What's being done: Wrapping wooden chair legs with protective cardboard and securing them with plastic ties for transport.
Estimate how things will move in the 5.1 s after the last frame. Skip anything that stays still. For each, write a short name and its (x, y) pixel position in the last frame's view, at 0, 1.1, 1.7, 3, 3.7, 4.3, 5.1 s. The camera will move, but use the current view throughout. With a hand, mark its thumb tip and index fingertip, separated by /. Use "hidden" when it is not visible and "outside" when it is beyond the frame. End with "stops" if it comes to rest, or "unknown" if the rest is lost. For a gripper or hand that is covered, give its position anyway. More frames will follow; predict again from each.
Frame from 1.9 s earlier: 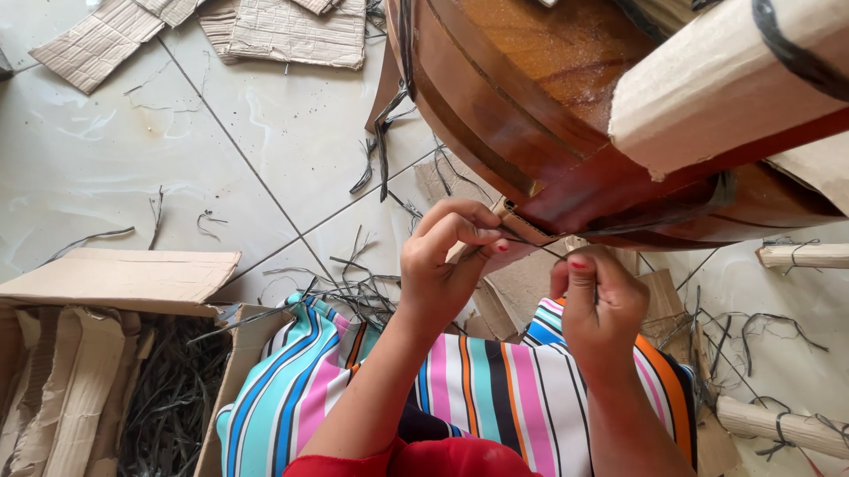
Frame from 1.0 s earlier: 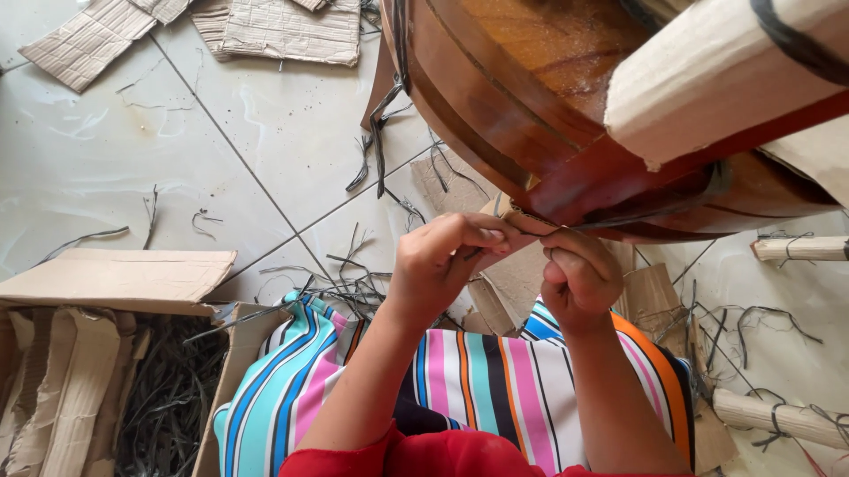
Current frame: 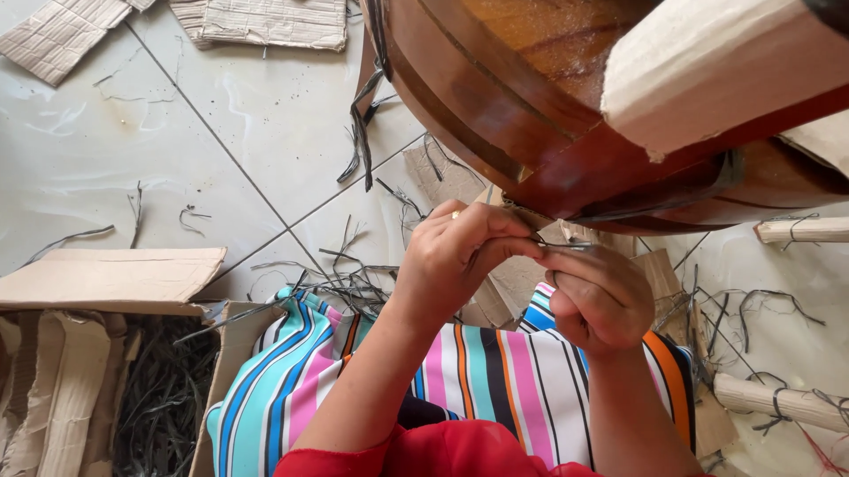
black plastic tie: (547, 244) (536, 239) (540, 227) (526, 232) stops
left hand: (530, 237)/(518, 230) (529, 244)/(534, 241) (512, 241)/(515, 205) (515, 249)/(468, 179) (456, 210)/(451, 185) (352, 241)/(362, 219) (388, 269)/(391, 285)
right hand: (547, 304)/(545, 280) (546, 248)/(548, 242) (552, 239)/(547, 234) (530, 244)/(532, 245) (525, 268)/(543, 259) (411, 331)/(397, 324) (422, 286)/(416, 270)

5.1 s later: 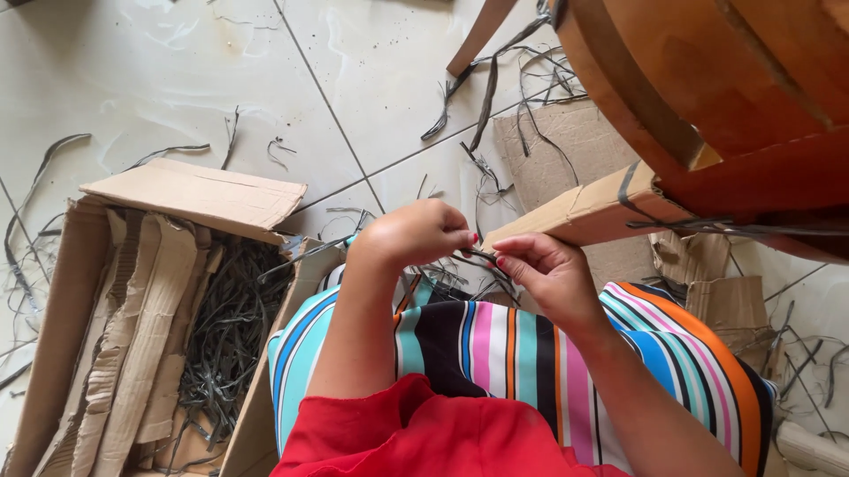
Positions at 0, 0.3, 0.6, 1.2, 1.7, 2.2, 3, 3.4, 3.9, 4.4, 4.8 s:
black plastic tie: (483, 254) (468, 235) (486, 241) (514, 275) (666, 242) (537, 202) (615, 251) (606, 256) (603, 247) (597, 241) (583, 239)
left hand: (470, 236)/(467, 253) (457, 211)/(458, 219) (457, 224)/(476, 230) (444, 237)/(470, 249) (518, 198)/(528, 182) (536, 202)/(544, 199) (582, 257)/(588, 261) (589, 254)/(606, 260) (579, 240)/(591, 241) (578, 230)/(592, 235) (470, 253)/(504, 232)
right hand: (499, 261)/(495, 243) (494, 289)/(483, 270) (503, 268)/(500, 245) (545, 289)/(537, 300) (688, 244)/(679, 275) (628, 234)/(619, 244) (614, 273)/(601, 266) (577, 290)/(579, 284) (619, 256)/(603, 258) (610, 247)/(602, 244) (613, 252)/(604, 256)

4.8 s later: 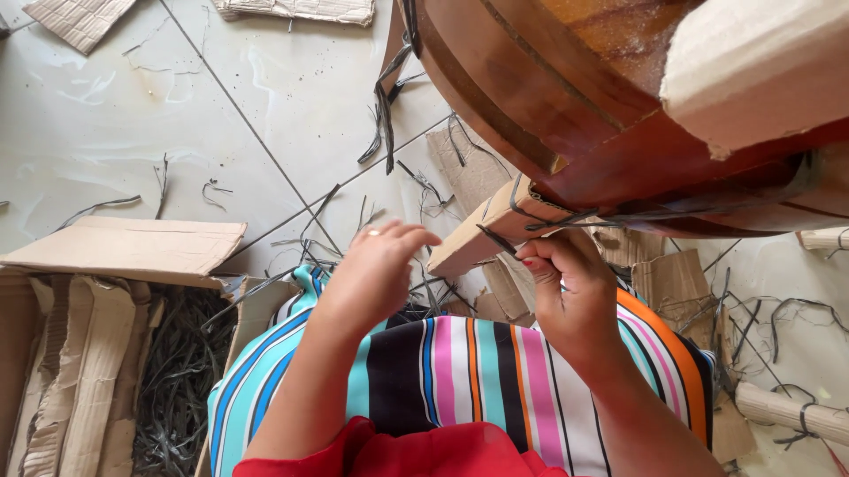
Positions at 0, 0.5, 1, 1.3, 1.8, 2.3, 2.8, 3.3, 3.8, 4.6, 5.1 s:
black plastic tie: (503, 242) (505, 243) (511, 246) (520, 245) (528, 248) (523, 247) (519, 245) (517, 247) (519, 247) (510, 253) (515, 247)
left hand: (405, 269)/(436, 244) (511, 257)/(508, 255) (495, 253)/(499, 261) (504, 252)/(512, 265) (517, 249)/(521, 245) (507, 248)/(521, 252) (506, 246)/(516, 236) (507, 258)/(517, 242) (516, 260)/(482, 205) (499, 266)/(476, 227) (461, 234)/(448, 224)
right hand: (530, 252)/(525, 256) (529, 253)/(524, 258) (539, 237)/(552, 240) (543, 233)/(553, 230) (525, 271)/(532, 273) (524, 251)/(525, 254) (536, 245)/(522, 247) (526, 246)/(522, 242) (525, 251)/(527, 252) (513, 254)/(522, 256) (528, 272)/(538, 278)

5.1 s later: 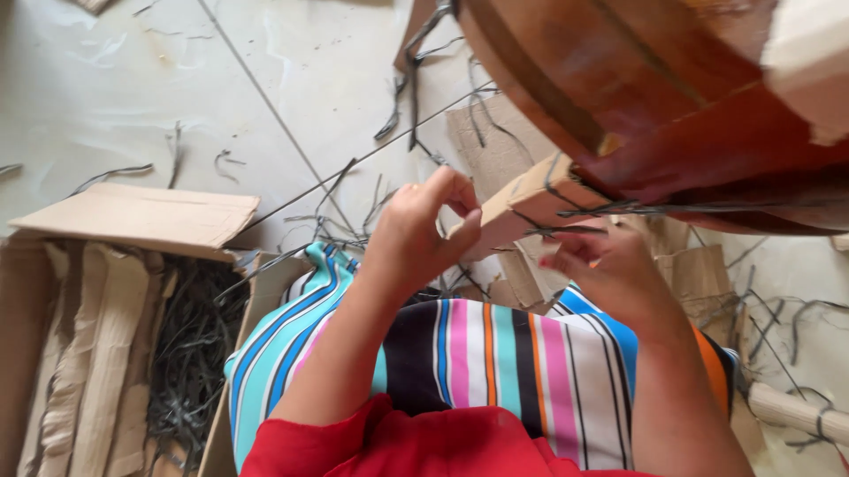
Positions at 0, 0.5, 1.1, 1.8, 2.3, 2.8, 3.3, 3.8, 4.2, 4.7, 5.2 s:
black plastic tie: hidden (427, 278) (462, 268) (529, 260) (590, 220) (466, 227) (498, 254) (488, 237) (492, 245) (491, 252) (520, 255)
left hand: (483, 215)/(470, 205) (414, 234)/(412, 211) (453, 267)/(443, 285) (472, 257)/(454, 282) (452, 197)/(446, 144) (476, 211)/(479, 210) (466, 248)/(465, 240) (479, 245)/(489, 239) (484, 263)/(496, 259) (489, 285)/(492, 276) (511, 242)/(509, 249)
right hand: (548, 259)/(559, 266) (443, 305)/(435, 281) (549, 300)/(544, 306) (585, 269)/(578, 278) (592, 203)/(595, 207) (541, 221)/(550, 242) (518, 253)/(523, 256) (488, 228)/(510, 251) (496, 237)/(509, 261) (497, 242)/(499, 261) (544, 258)/(541, 266)

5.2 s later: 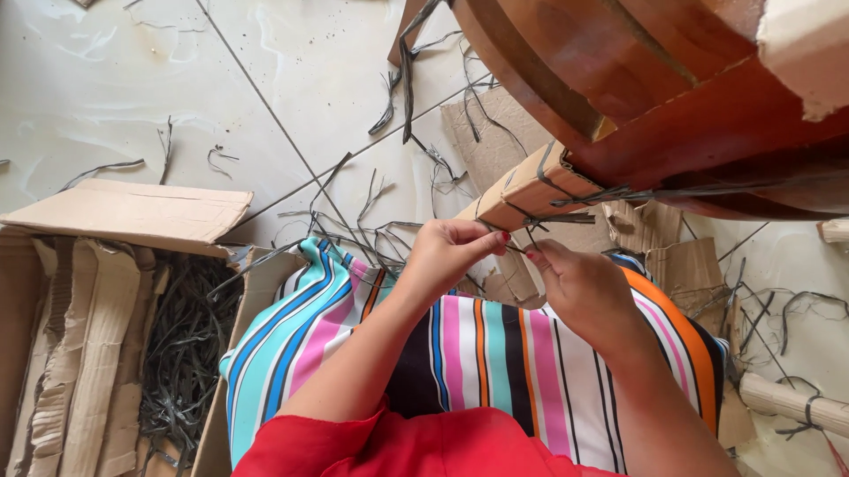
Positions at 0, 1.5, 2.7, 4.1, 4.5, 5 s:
black plastic tie: (513, 246) (485, 243) (480, 258) (508, 236) (509, 238) (503, 246)
left hand: (504, 234)/(503, 241) (487, 264)/(490, 262) (470, 256)/(471, 273) (505, 240)/(506, 240) (508, 240)/(507, 235) (509, 246)/(508, 239)
right hand: (537, 249)/(534, 257) (485, 248)/(492, 248) (482, 264)/(505, 300) (521, 227)/(532, 264) (521, 245)/(536, 277) (494, 292)/(499, 299)

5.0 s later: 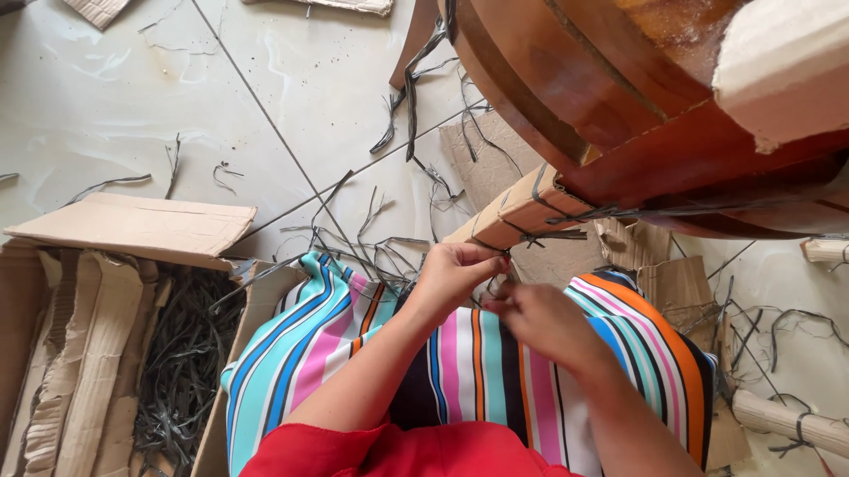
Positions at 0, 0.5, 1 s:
right hand: (493, 304)/(497, 311) (505, 255)/(499, 257) (507, 253)/(506, 257)

